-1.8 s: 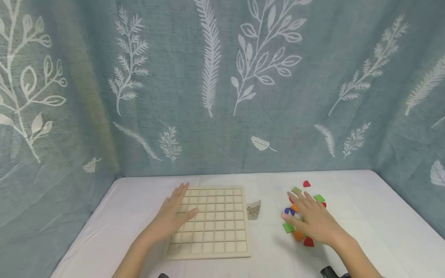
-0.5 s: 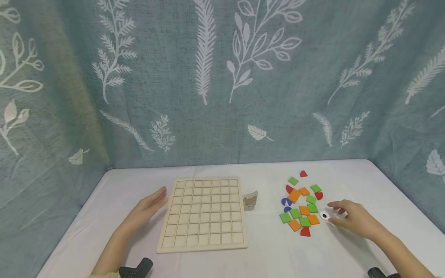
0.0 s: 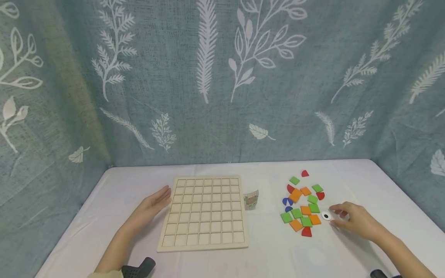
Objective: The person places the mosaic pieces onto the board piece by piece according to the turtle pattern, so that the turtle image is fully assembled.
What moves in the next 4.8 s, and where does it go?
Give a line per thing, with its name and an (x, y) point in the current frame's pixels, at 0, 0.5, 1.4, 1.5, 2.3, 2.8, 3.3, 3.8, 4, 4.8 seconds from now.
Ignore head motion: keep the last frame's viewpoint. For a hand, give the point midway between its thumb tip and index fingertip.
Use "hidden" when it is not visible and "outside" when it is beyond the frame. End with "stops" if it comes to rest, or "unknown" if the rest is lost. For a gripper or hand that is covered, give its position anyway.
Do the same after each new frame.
white round eye tile: (326, 216) (326, 216) (326, 216) (326, 216) (325, 215) (326, 213) (327, 209) (315, 202) (304, 198) (258, 185)
left hand: (163, 190) (163, 195) (163, 204) stops
right hand: (318, 214) (316, 214) (319, 215) (318, 215) (310, 215) (311, 213) (311, 210) (300, 203) (290, 200) (248, 186)

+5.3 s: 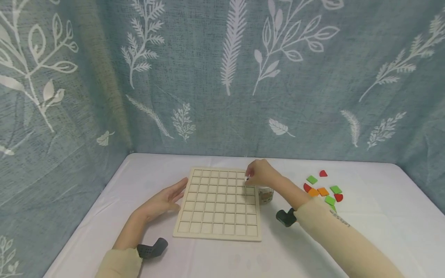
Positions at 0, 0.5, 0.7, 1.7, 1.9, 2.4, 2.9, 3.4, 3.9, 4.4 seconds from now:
white round eye tile: (247, 179) (220, 182) (211, 182) (196, 178) stops
right hand: (238, 180) (211, 181) (201, 181) (189, 178) (189, 178) (189, 180) (189, 178) (188, 176) (202, 181) (233, 182)

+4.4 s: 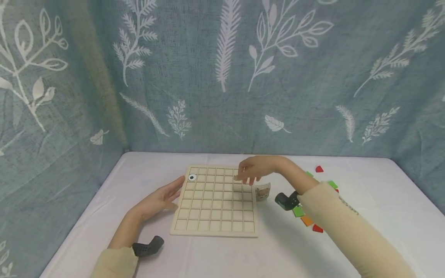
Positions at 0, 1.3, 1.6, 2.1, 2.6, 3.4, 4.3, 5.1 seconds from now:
green square tile: (298, 212) (299, 211) (300, 211) (301, 211) (295, 207) (284, 202) (238, 190) (208, 187)
right hand: (230, 179) (283, 210) (284, 212) (284, 211) (280, 206) (270, 202) (226, 192) (198, 188)

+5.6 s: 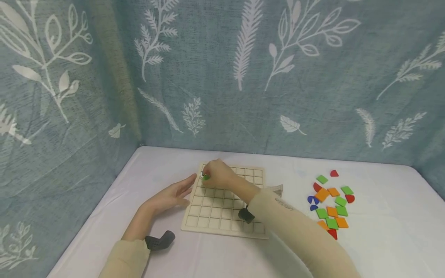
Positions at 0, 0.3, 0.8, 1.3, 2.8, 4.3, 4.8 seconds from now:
right hand: (196, 179) (192, 179) (191, 180) (190, 181) (245, 182) (303, 186) (298, 186)

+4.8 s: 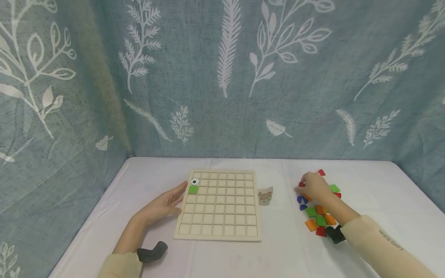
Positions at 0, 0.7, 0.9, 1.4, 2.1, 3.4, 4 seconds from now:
right hand: (287, 187) (289, 185) (289, 185) (289, 186) (289, 186) (292, 181) (285, 178)

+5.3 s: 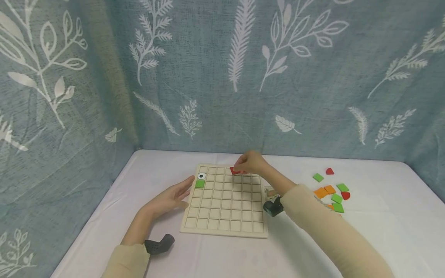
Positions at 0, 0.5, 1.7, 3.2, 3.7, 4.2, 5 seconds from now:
red quarter-circle tile: (235, 171) (220, 171) (210, 177) stops
right hand: (226, 168) (213, 170) (204, 175) (207, 177) (213, 193) (225, 195) (269, 189)

